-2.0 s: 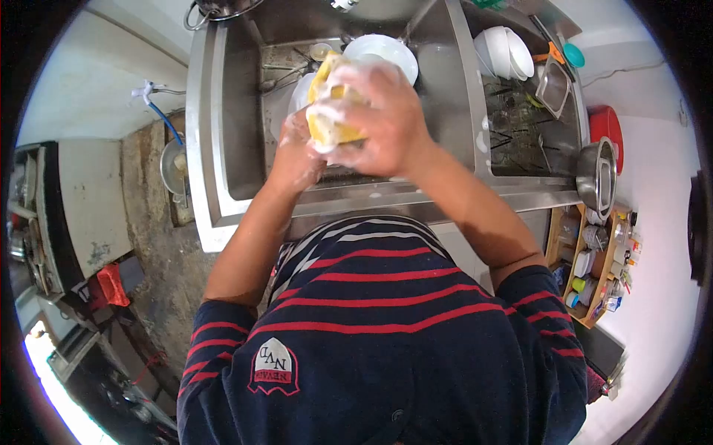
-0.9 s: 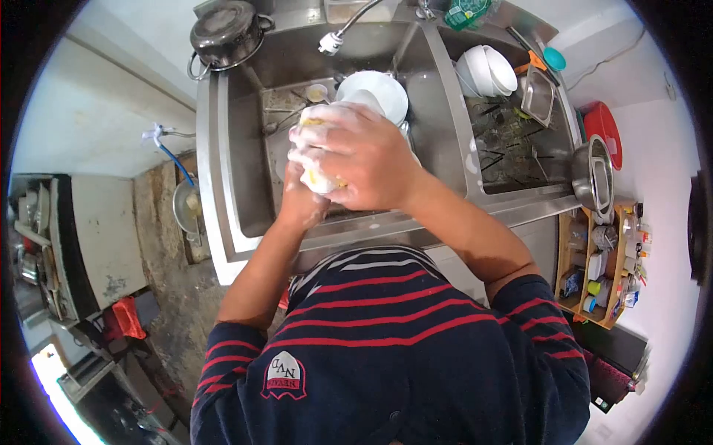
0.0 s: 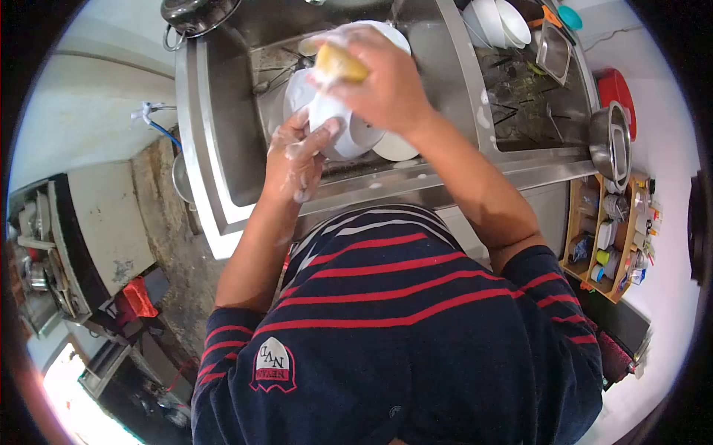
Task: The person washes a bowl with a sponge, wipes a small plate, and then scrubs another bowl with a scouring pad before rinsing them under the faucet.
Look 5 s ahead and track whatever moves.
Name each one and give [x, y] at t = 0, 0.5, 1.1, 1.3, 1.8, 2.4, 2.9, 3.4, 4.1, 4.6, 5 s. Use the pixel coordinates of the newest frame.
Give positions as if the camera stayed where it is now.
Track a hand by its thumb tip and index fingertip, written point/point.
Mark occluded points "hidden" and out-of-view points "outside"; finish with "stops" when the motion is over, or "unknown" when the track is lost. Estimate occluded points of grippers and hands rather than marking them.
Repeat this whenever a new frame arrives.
yellow sponge: [340, 65] [340, 75] [304, 110] [365, 45] [369, 70] [324, 113] [368, 62] [353, 107] [299, 83] [345, 135] [458, 110]
small white plate: [344, 120] [321, 98] [342, 94] [340, 102] [353, 135] [346, 117] [349, 119] [321, 108] [297, 133] [316, 82] [397, 124]
left hand: [338, 123]/[336, 102] [312, 116]/[310, 88] [328, 125]/[321, 105] [330, 128]/[325, 106] [350, 149]/[348, 116] [343, 139]/[333, 110] [338, 132]/[331, 114] [314, 115]/[309, 98] [294, 162]/[293, 139] [313, 107]/[305, 92] [381, 127]/[386, 118]
right hand: [320, 82]/[318, 44] [336, 99]/[328, 61] [307, 136]/[289, 103] [352, 45]/[344, 26] [360, 53]/[356, 50] [322, 137]/[308, 109] [359, 75]/[358, 55] [354, 125]/[344, 92] [280, 74]/[284, 74] [350, 102]/[331, 111] [487, 94]/[464, 86]

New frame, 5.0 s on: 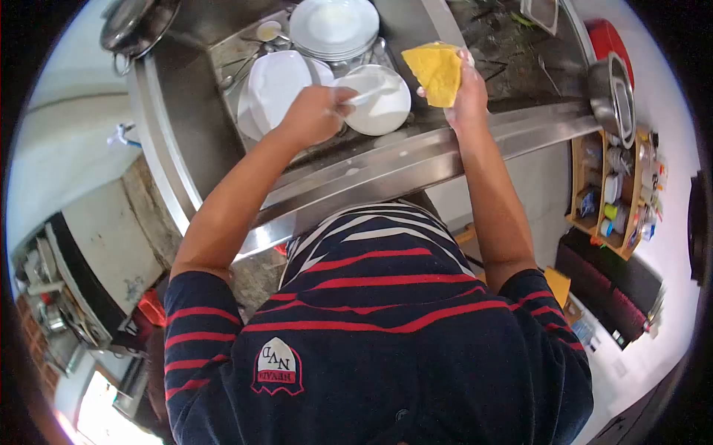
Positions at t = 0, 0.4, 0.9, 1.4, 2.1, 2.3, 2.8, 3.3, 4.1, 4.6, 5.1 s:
yellow sponge: [436, 72] [428, 71] [451, 67] [516, 45] [510, 47] [510, 47] [501, 44] [443, 18] [448, 29] [316, 119] [446, 58]
small white plate: [368, 98] [375, 97] [381, 102] stops
deep white bowl: outside outside outside outside outside outside [449, 40] [336, 69] [308, 69] [329, 67] [449, 46]
left hand: [350, 105]/[354, 94] [365, 123]/[368, 118] [375, 94]/[375, 85] outside outside outside [501, 7]/outside [293, 64]/[307, 58] [211, 82]/[262, 49] [239, 66]/[282, 49] outside/[441, 9]
right hand: [467, 51]/[440, 44] [443, 53]/[430, 55] [477, 52]/[449, 45] [533, 36]/[515, 31] [522, 30]/[504, 32] [525, 32]/[507, 34] [503, 37]/[481, 31] [411, 25]/outside [497, 24]/outside [336, 129]/[314, 93] [456, 71]/[441, 34]

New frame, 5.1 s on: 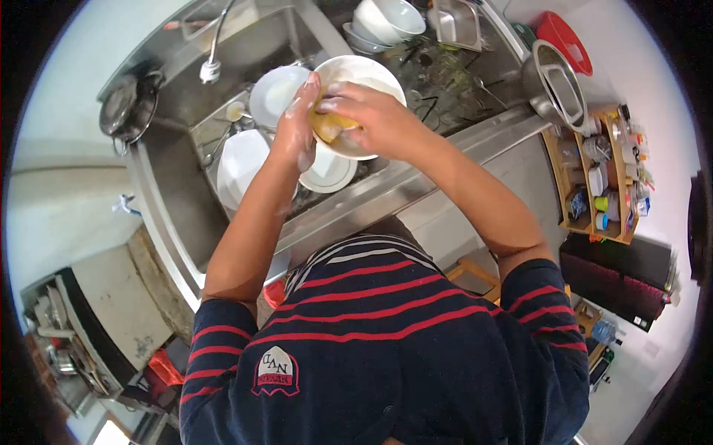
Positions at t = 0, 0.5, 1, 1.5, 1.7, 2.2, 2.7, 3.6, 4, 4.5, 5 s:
yellow sponge: [332, 122] [437, 75] [445, 83] [443, 68] [430, 80] [424, 78] [435, 65] [462, 84] [442, 52] [454, 63] [431, 67]
deep white bowl: [356, 103] [424, 67] [439, 63] [434, 59] [440, 59] [433, 86] [430, 81] [424, 66] [424, 66] [418, 68] [429, 75]
left hand: [310, 70]/[331, 78] [405, 37]/[403, 50] [422, 32]/[420, 39] [429, 39]/[413, 37] [430, 39]/[417, 35] [422, 57]/[411, 65] [415, 55]/[415, 70] [416, 61]/[408, 43] [405, 44]/[400, 49] [402, 45]/[393, 48] [413, 45]/[407, 55]
right hand: [346, 129]/[321, 106] [445, 82]/[434, 66] [454, 81]/[447, 70] [450, 70]/[443, 58] [434, 80]/[425, 71] [433, 93]/[424, 85] [442, 75]/[436, 59] [464, 82]/[461, 82] [452, 54]/[449, 42] [457, 76]/[452, 66] [435, 76]/[432, 71]

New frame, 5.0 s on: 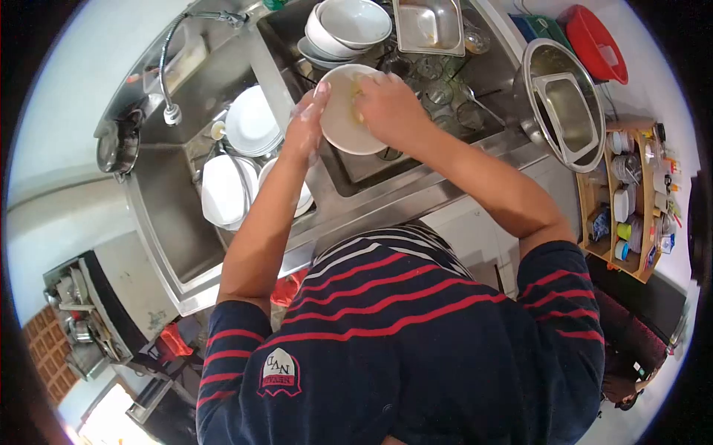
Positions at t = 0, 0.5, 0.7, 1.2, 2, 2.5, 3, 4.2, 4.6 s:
yellow sponge: [360, 98] [367, 94] [336, 113] [363, 118] [403, 63] [371, 58] [324, 109] [351, 92] [387, 98]
deep white bowl: [355, 109] [353, 112] [364, 108] [354, 116] [347, 105] [348, 107] [340, 112] [345, 109] [332, 99]
left hand: [321, 80]/[335, 85] [308, 87]/[331, 90] [316, 87]/[339, 89] [323, 87]/[334, 89] [281, 92]/[313, 86] [298, 82]/[322, 97] [308, 86]/[326, 96] [301, 86]/[325, 109] [300, 106]/[289, 90]
right hand: [364, 110]/[362, 103] [377, 84]/[376, 82] [337, 109]/[341, 100] [367, 119]/[368, 111] [397, 52]/[398, 44] [362, 69]/[364, 52] [328, 118]/[313, 95] [352, 90]/[358, 61] [387, 78]/[375, 74]

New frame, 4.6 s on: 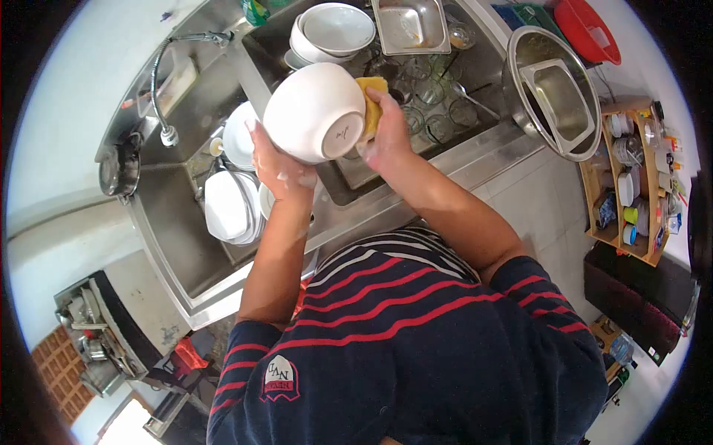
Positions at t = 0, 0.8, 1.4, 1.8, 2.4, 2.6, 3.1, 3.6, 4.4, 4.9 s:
yellow sponge: [372, 105] [321, 127] [358, 110] [350, 102] [369, 84] [314, 146] [340, 80] [380, 74] [316, 122] [355, 105]
deep white bowl: [315, 112] [307, 128] [319, 131] [319, 131] [327, 129] [334, 125] [319, 132] [335, 131] [310, 127] [315, 128]
left hand: [284, 123]/[273, 107] [282, 131]/[295, 121] [289, 129]/[303, 120] [290, 131]/[299, 125] [293, 125]/[304, 122] [283, 128]/[305, 125] [274, 133]/[294, 132] [299, 155]/[314, 132] [264, 119]/[285, 108] [260, 123]/[290, 103]
right hand: [370, 85]/[358, 81] [313, 156]/[301, 127] [349, 121]/[349, 96] [337, 115]/[338, 81] [351, 94]/[354, 78] [310, 176]/[304, 148] [327, 80]/[325, 68] [370, 69]/[362, 71] [317, 151]/[307, 125] [351, 109]/[355, 77]

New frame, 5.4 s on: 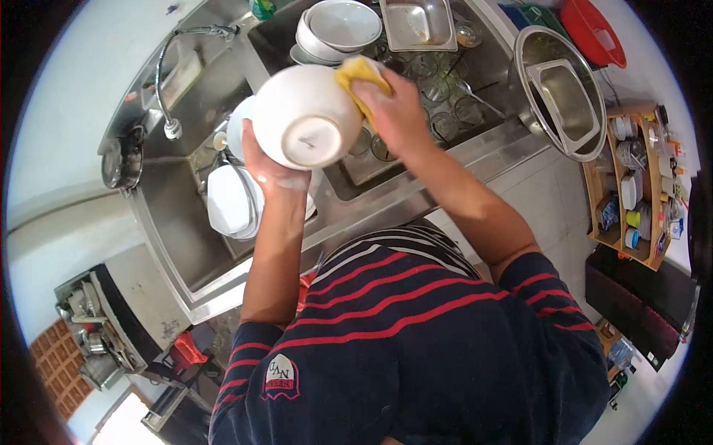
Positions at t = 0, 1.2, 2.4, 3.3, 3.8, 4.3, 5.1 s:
yellow sponge: [362, 82] [350, 85] [318, 121] [299, 102] [371, 79] [360, 93] [364, 117]
deep white bowl: [306, 117] [314, 114] [326, 107] [325, 114] [323, 124] [320, 139] [319, 159]
left hand: [249, 119]/[278, 94] [257, 105]/[280, 99] [272, 101]/[293, 104] [266, 116]/[291, 116] [262, 123]/[286, 107] [258, 123]/[282, 121] [262, 122]/[279, 119]
right hand: [344, 92]/[340, 78] [344, 99]/[341, 69] [309, 170]/[301, 137] [291, 136]/[284, 115] [382, 62]/[371, 57] [363, 76]/[360, 69] [354, 115]/[342, 114]

